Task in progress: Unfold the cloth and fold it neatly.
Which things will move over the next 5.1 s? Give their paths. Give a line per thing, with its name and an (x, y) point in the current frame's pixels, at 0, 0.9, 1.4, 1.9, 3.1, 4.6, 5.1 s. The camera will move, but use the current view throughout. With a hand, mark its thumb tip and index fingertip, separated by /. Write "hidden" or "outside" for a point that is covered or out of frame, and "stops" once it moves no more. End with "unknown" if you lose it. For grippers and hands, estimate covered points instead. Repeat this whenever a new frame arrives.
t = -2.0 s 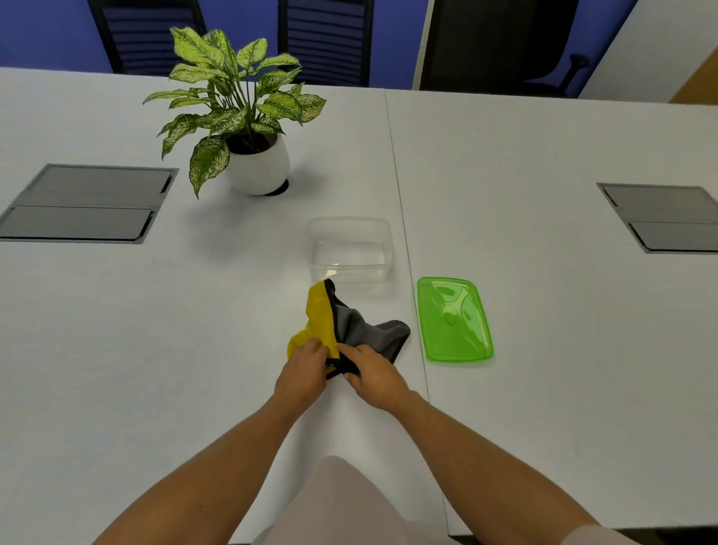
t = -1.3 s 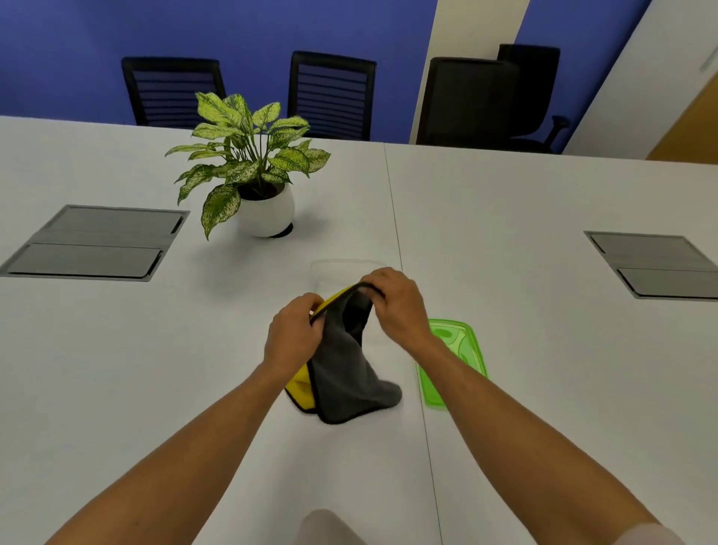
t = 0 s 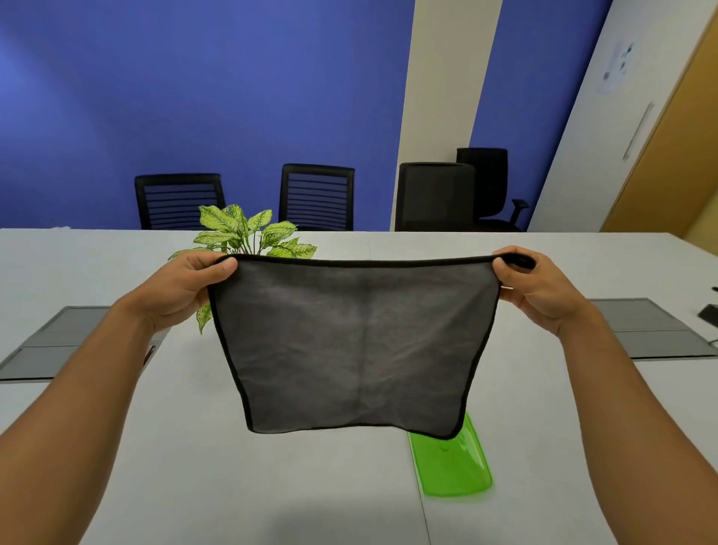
yellow and grey cloth: (359, 343) (365, 358) (347, 349) (371, 351) (337, 379) (363, 343) (352, 362)
left hand: (232, 263)/(251, 267) (340, 236)/(358, 233) (355, 250)/(354, 239) (323, 285)/(312, 273) (347, 267)/(344, 243) (257, 290)/(249, 292) (357, 277)/(355, 278)
right hand: (495, 259)/(483, 256) (359, 234)/(357, 227) (351, 251)/(352, 240) (392, 241)/(386, 238) (345, 263)/(348, 265) (468, 283)/(465, 282) (368, 275)/(355, 278)

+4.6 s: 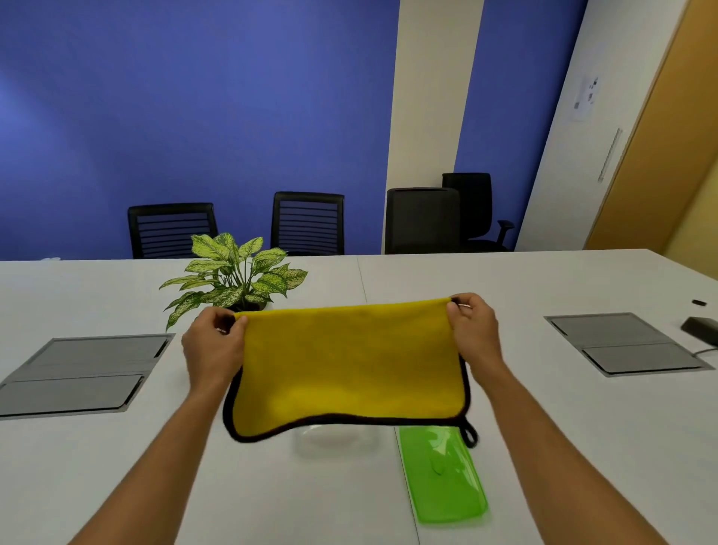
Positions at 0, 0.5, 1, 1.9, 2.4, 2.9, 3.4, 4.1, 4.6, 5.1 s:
yellow and grey cloth: (350, 365) (339, 385) (345, 366) (350, 353) (330, 355) (334, 377) (349, 394) (344, 393) (345, 395) (343, 403)
left hand: (246, 316)/(238, 319) (342, 302)/(340, 303) (344, 322)/(339, 310) (311, 312)/(294, 282) (312, 306)/(294, 285) (300, 318)/(288, 301) (319, 396)/(322, 378) (283, 377)/(296, 378) (286, 357)/(299, 381) (311, 401)/(315, 384)
right hand: (450, 304)/(446, 303) (353, 299)/(340, 302) (346, 309)/(339, 308) (412, 299)/(395, 300) (381, 363)/(377, 342) (369, 372)/(367, 353) (380, 358)/(374, 350) (402, 380)/(393, 368) (404, 373)/(392, 382) (378, 405)/(379, 395)

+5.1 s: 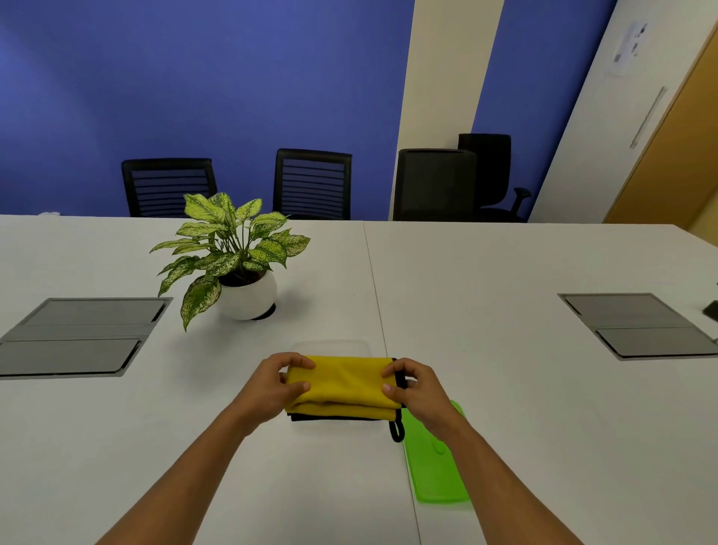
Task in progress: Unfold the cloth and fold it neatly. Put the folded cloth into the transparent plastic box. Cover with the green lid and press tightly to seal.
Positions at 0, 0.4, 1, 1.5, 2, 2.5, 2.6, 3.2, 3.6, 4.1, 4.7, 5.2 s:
yellow and grey cloth: (343, 388) (337, 345) (331, 356) (330, 368) stops
green plastic lid: (435, 456) (435, 456) (435, 456) (435, 456) (435, 456) (440, 455) (440, 456) (389, 344) (341, 370) (336, 374) stops
left hand: (309, 383)/(314, 365) (301, 354)/(311, 335) (303, 377)/(309, 355) (307, 372)/(309, 370) (303, 365)/(310, 354) (295, 375)/(287, 361) (296, 373)/(287, 360) (296, 372)/(289, 358) (295, 373)/(291, 360) (292, 378)/(296, 361) (298, 368)/(296, 362) (297, 370)/(294, 367)
right hand: (381, 389)/(383, 380) (367, 355)/(369, 346) (352, 363)/(349, 354) (350, 382)/(350, 367) (351, 353)/(351, 357) (430, 436)/(473, 422) (428, 438)/(473, 419) (408, 352)/(398, 337) (336, 393)/(320, 364) (319, 406)/(319, 371) (326, 413)/(318, 372) (322, 413)/(315, 372)

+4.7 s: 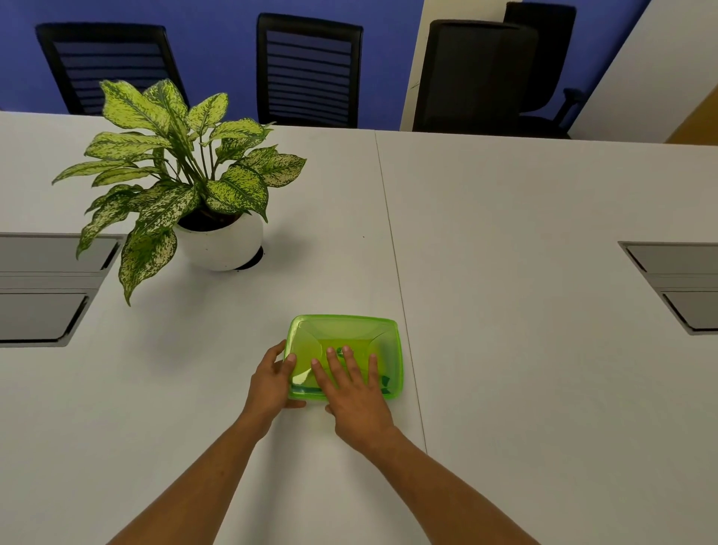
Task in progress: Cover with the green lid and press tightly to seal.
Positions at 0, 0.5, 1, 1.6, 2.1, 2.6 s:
left hand: (293, 355)/(290, 341) (292, 356)/(287, 347) (292, 355)/(290, 361) (293, 363)/(284, 391) (298, 333)/(297, 317) (297, 331)/(296, 316)
right hand: (331, 411)/(319, 360) (326, 413)/(315, 361) (365, 361)/(381, 333) (364, 362)/(380, 331) (363, 363)/(380, 331) (360, 360)/(379, 325)

